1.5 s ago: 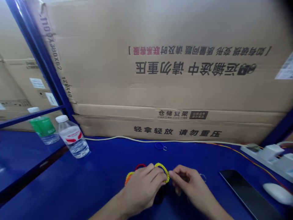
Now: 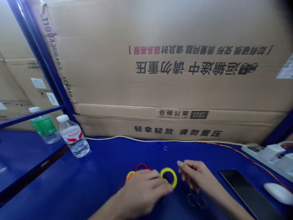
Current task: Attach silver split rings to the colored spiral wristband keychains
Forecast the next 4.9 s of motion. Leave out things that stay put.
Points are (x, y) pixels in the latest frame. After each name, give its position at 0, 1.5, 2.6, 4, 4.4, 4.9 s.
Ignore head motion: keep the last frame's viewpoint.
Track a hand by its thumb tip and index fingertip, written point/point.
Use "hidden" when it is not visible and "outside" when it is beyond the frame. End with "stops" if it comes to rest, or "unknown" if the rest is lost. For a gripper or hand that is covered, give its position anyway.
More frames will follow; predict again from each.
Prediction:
yellow spiral wristband: (168, 178) (125, 170) stops
blue spiral wristband: (159, 145) (163, 156) (160, 174) (160, 176) (161, 179) hidden
silver split ring: (179, 164) (179, 190) stops
silver split ring: (165, 148) (170, 161) (169, 176) (168, 179) (170, 177) (176, 165)
left hand: (165, 190)/(169, 190) (162, 163)/(164, 161) (161, 185)/(166, 185) (161, 185)/(166, 182) (162, 191)/(167, 188) (132, 167)/(136, 163)
right hand: (178, 164)/(180, 175) (176, 173)/(171, 168) (172, 175)/(169, 175) (170, 178)/(173, 188) (172, 175)/(177, 190) (177, 163)/(176, 163)

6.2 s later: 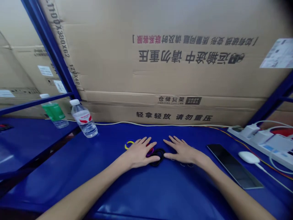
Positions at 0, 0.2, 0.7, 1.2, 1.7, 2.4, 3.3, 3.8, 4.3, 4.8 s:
silver split ring: hidden hidden hidden (175, 144) (174, 142) (171, 142) (161, 145) (162, 143) (161, 145) (164, 144)
black spiral wristband: (157, 155) (157, 155) (157, 155) (157, 155) (157, 153) (153, 144) (155, 144) (156, 143) (156, 143) (154, 146)
left hand: (157, 159)/(157, 143) (158, 160)/(157, 143) (157, 158)/(157, 143) (160, 161)/(155, 157) (157, 159)/(155, 158) (157, 147)/(155, 148) (156, 147)/(159, 144) (157, 148)/(160, 146) (156, 147)/(160, 146) (159, 147)/(157, 148)

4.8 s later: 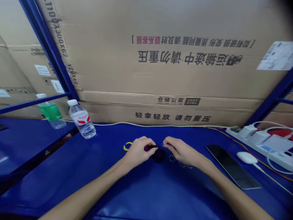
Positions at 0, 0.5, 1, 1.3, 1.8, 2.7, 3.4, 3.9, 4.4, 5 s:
silver split ring: (163, 145) (164, 144) (160, 146) (159, 147) (160, 147) (162, 144) (162, 139) (163, 141) (170, 133) (168, 132)
black spiral wristband: (153, 147) (149, 143) (154, 146) (155, 148) (156, 149) (157, 146) (159, 144) (156, 142) (164, 130) (163, 130)
left hand: (158, 148)/(157, 149) (150, 135)/(157, 141) (155, 148)/(157, 153) (155, 150)/(159, 149) (155, 151)/(158, 150) (156, 148)/(160, 146) (156, 148)/(160, 143) (157, 146)/(157, 146) (166, 133)/(167, 130) (165, 161)/(158, 156)
right hand: (166, 145)/(165, 150) (165, 144)/(165, 148) (164, 148)/(162, 152) (165, 149)/(161, 153) (161, 146)/(161, 148) (163, 139)/(162, 147) (165, 138)/(164, 142) (167, 137)/(166, 142) (177, 130)/(176, 135) (174, 152)/(178, 152)

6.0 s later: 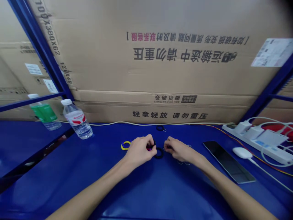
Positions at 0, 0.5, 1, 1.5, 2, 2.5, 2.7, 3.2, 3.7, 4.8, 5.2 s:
silver split ring: (165, 149) (163, 147) (161, 143) (163, 137) (162, 141) (160, 141) (161, 141) (162, 140) (163, 141) (162, 138) (163, 133)
black spiral wristband: (152, 145) (156, 145) (153, 139) (155, 143) (157, 144) (158, 144) (158, 144) (159, 143) (160, 144) (159, 141) (159, 130)
left hand: (154, 147)/(154, 147) (160, 150)/(163, 147) (157, 146)/(161, 145) (155, 143)/(159, 138) (158, 146)/(159, 142) (156, 145)/(158, 140) (157, 145)/(159, 141) (157, 145)/(158, 139) (157, 146)/(159, 140) (158, 146)/(159, 141) (159, 133)/(160, 132)
right hand: (169, 150)/(167, 152) (167, 148)/(166, 151) (163, 141)/(162, 146) (166, 137)/(165, 139) (164, 140)/(164, 143) (162, 145)/(163, 143) (163, 140)/(162, 143) (164, 136)/(162, 141) (164, 137)/(164, 141) (164, 136)/(162, 140) (170, 137)/(171, 143)

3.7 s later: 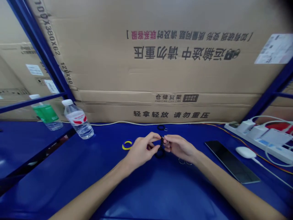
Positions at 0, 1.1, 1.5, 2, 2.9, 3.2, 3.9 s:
silver split ring: (164, 141) (163, 137) (164, 132) (167, 128) stops
black spiral wristband: (162, 144) (160, 141) (160, 129) (162, 126) stops
black spiral wristband: (160, 153) (160, 153) (160, 153) (160, 153) (160, 149) (158, 142) (160, 142)
silver split ring: hidden hidden hidden (182, 143) (176, 142) (174, 134) (166, 139)
left hand: (159, 146)/(161, 140) (160, 146)/(161, 141) (160, 133)/(162, 132) (166, 127)/(166, 125) (166, 153)/(167, 149) (160, 139)/(161, 138) (160, 144)/(164, 140)
right hand: (166, 137)/(166, 141) (165, 135)/(163, 139) (172, 136)/(172, 142) (178, 129)/(177, 136) (174, 142)/(179, 142) (173, 132)/(173, 138) (167, 136)/(168, 142)

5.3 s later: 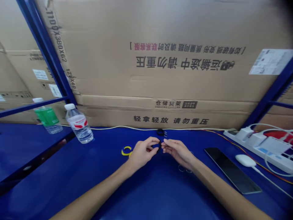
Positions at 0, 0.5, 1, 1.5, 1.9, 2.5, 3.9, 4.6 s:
black spiral wristband: (159, 146) (158, 148) (159, 150) (159, 148) (159, 148) (160, 145) (161, 129) (161, 129)
silver split ring: (162, 144) (161, 142) (162, 144) (163, 143) (164, 143) (163, 142) (166, 133) (166, 133)
left hand: (159, 149)/(160, 143) (159, 147)/(159, 141) (160, 150)/(160, 143) (159, 150)/(160, 143) (159, 150)/(160, 142) (160, 150)/(161, 142) (148, 147)/(147, 148) (143, 149)/(142, 152)
right hand: (165, 141)/(162, 144) (164, 143)/(162, 144) (165, 142)/(163, 147) (166, 139)/(163, 146) (166, 139)/(164, 146) (166, 141)/(164, 144) (182, 145)/(184, 148) (180, 155)/(180, 156)

